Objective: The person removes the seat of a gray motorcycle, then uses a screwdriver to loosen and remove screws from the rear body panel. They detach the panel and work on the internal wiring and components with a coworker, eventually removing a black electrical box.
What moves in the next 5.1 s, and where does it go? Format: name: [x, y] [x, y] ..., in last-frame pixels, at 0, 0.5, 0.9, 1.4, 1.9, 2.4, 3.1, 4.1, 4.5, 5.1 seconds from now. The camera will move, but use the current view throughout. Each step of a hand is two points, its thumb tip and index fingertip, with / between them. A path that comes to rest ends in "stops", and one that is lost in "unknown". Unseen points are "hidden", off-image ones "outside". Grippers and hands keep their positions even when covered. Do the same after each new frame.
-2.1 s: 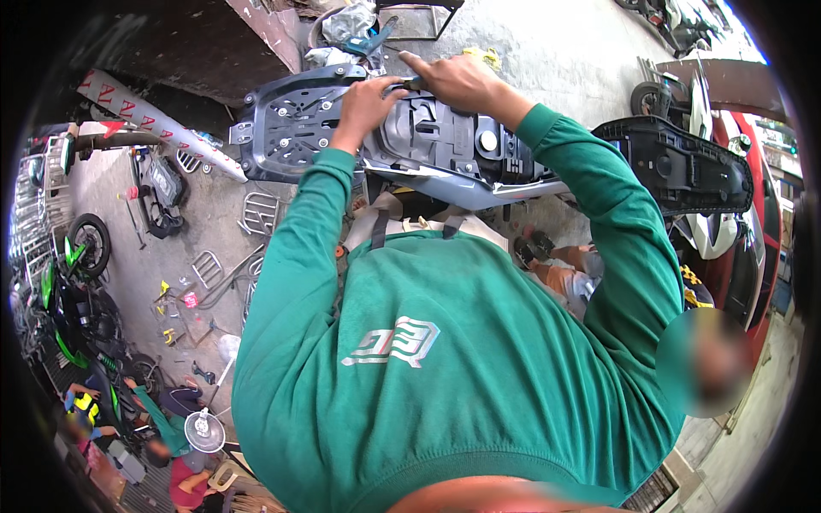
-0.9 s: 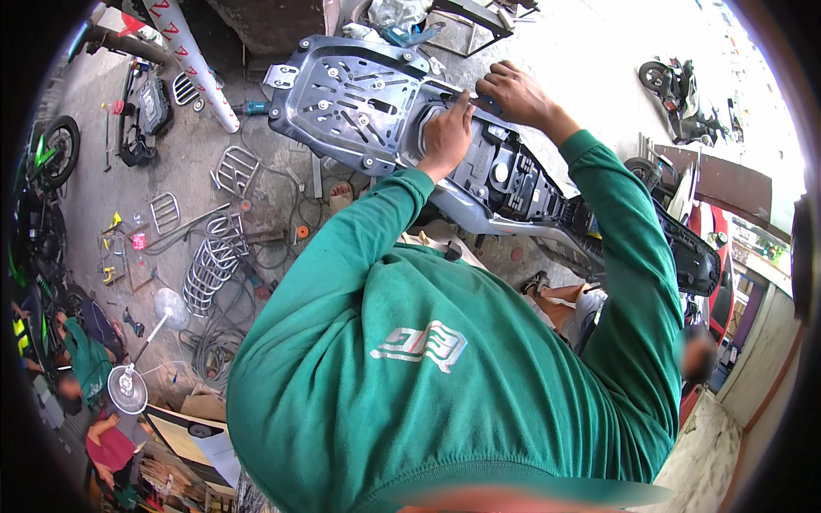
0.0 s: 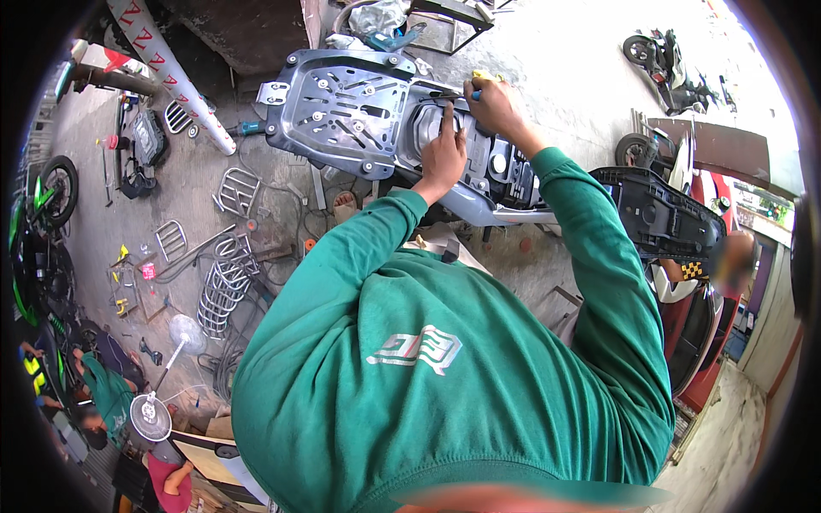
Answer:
blue-handled screwdriver: [472, 95] [504, 97] [527, 292] [555, 353] [608, 330] [622, 306] [678, 297] [690, 175] [676, 123] [603, 40]
left hand: [465, 133]/[449, 107] [451, 212]/[452, 205] [424, 247]/[432, 243] [541, 279]/[537, 280] [515, 257]/[508, 256] [544, 280]/[538, 278] [673, 284]/[671, 281] [679, 172]/[677, 171] [668, 129]/[666, 130] [622, 81]/[617, 81]
right hand: [468, 86]/[476, 94] [500, 92]/[502, 88] [525, 292]/[512, 288] [555, 353]/[550, 346] [609, 331]/[605, 329] [627, 309]/[624, 306] [678, 293]/[680, 289] [689, 174]/[689, 170] [676, 125]/[674, 122] [603, 44]/[599, 45]

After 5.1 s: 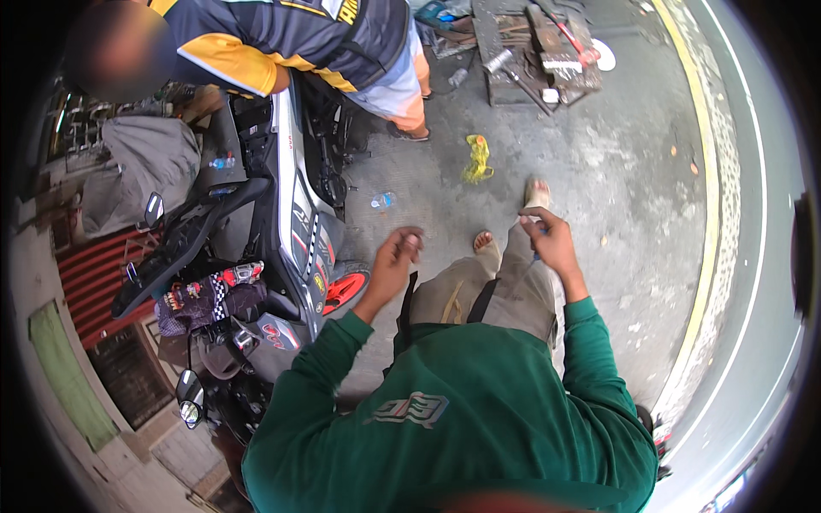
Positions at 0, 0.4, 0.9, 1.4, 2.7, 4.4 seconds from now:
blue-handled screwdriver: [539, 228] [533, 205] [525, 179] [486, 62] [455, 39] [458, 46]
left hand: [413, 238]/[420, 237] [366, 134]/[372, 129] [460, 225]/[463, 228] [441, 136]/[448, 144] [310, 124]/[314, 146] [294, 75]/[273, 83]
right hand: [521, 222]/[523, 221] [552, 203]/[556, 201] [509, 179]/[515, 179] [474, 68]/[472, 69] [461, 41]/[457, 38] [464, 47]/[461, 44]

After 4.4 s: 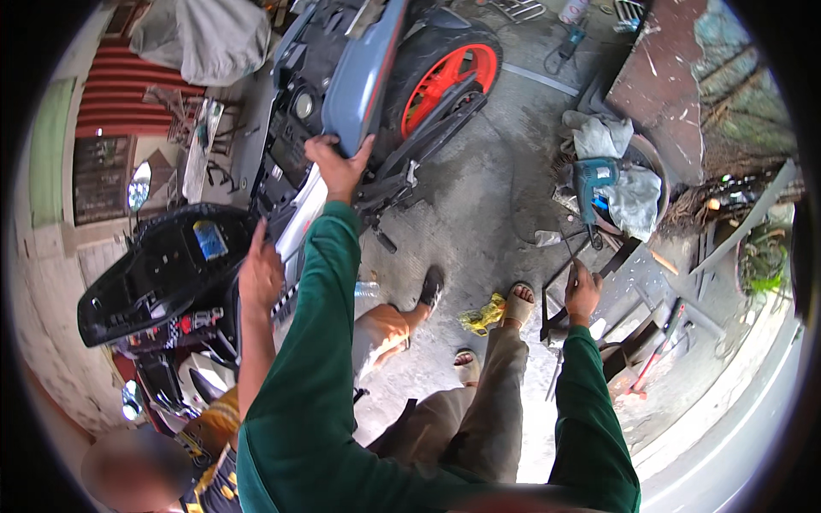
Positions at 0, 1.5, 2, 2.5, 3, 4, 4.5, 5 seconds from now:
blue-handled screwdriver: [572, 258] [628, 280] [604, 81] outside outside outside outside outside
left hand: [369, 139]/[332, 137] [510, 66]/[509, 78] outside [357, 89]/[354, 99] [363, 88]/[364, 101] [361, 88]/[357, 104] [364, 88]/[353, 95] [364, 84]/[360, 99]
right hand: [575, 268]/[576, 258] [638, 257]/[636, 245] [602, 69]/[595, 70] outside outside outside outside outside

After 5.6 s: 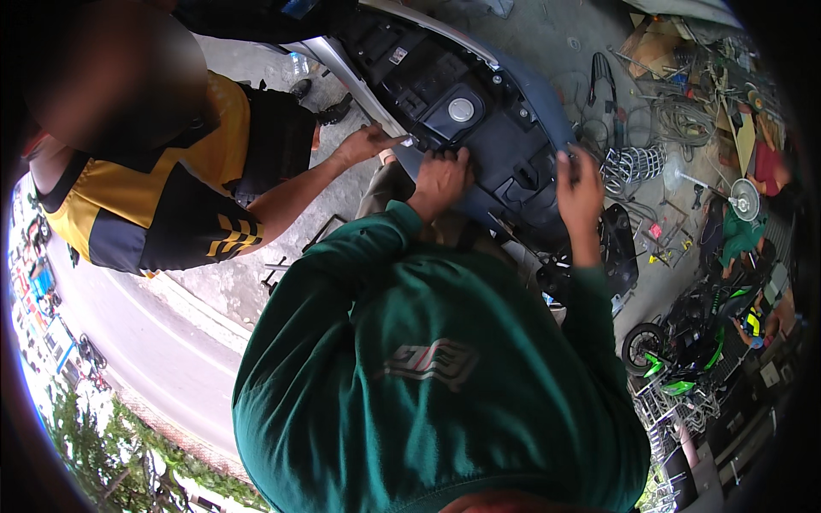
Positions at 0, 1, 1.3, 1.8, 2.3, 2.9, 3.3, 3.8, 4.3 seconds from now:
small dark screw: hidden hidden hidden [460, 157] [441, 132] [415, 103] hidden hidden hidden
left hand: [468, 170]/[460, 162] [467, 167]/[463, 160] [466, 167]/[469, 149] [470, 181]/[472, 169] [466, 134]/[480, 109] [473, 163]/[467, 151] [467, 164]/[461, 161] [457, 161]/[447, 151] [459, 153]/[445, 150]
right hand: [564, 158]/[576, 151] [521, 114]/[525, 110] [517, 107]/[520, 104] [515, 106]/[521, 104] [517, 105]/[521, 103] [522, 110]/[526, 107] [521, 108]/[523, 111] [510, 104]/[511, 100] [502, 101]/[505, 93]

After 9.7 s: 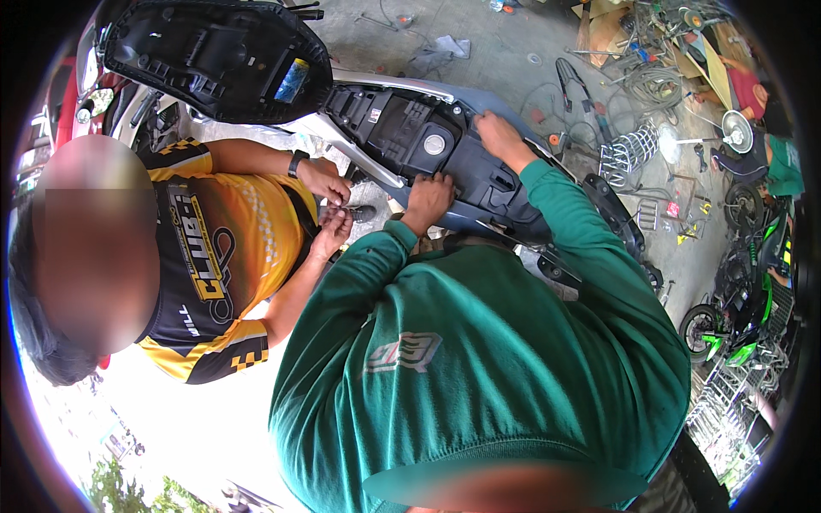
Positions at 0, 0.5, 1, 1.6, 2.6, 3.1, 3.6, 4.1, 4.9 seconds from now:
left hand: [453, 188]/[444, 183] [454, 186]/[443, 186] [454, 185]/[442, 190] [450, 182]/[443, 193] [455, 189]/[444, 181] [455, 189]/[445, 185] [459, 194]/[446, 190] [453, 204]/[440, 204] [452, 204]/[437, 215]
right hand: [483, 128]/[481, 125] [481, 123]/[482, 121] [476, 128]/[480, 123] [479, 125]/[479, 120] [483, 131]/[480, 126] [479, 134]/[473, 126] [487, 145]/[474, 139] [479, 143]/[479, 139] [478, 158]/[473, 156]

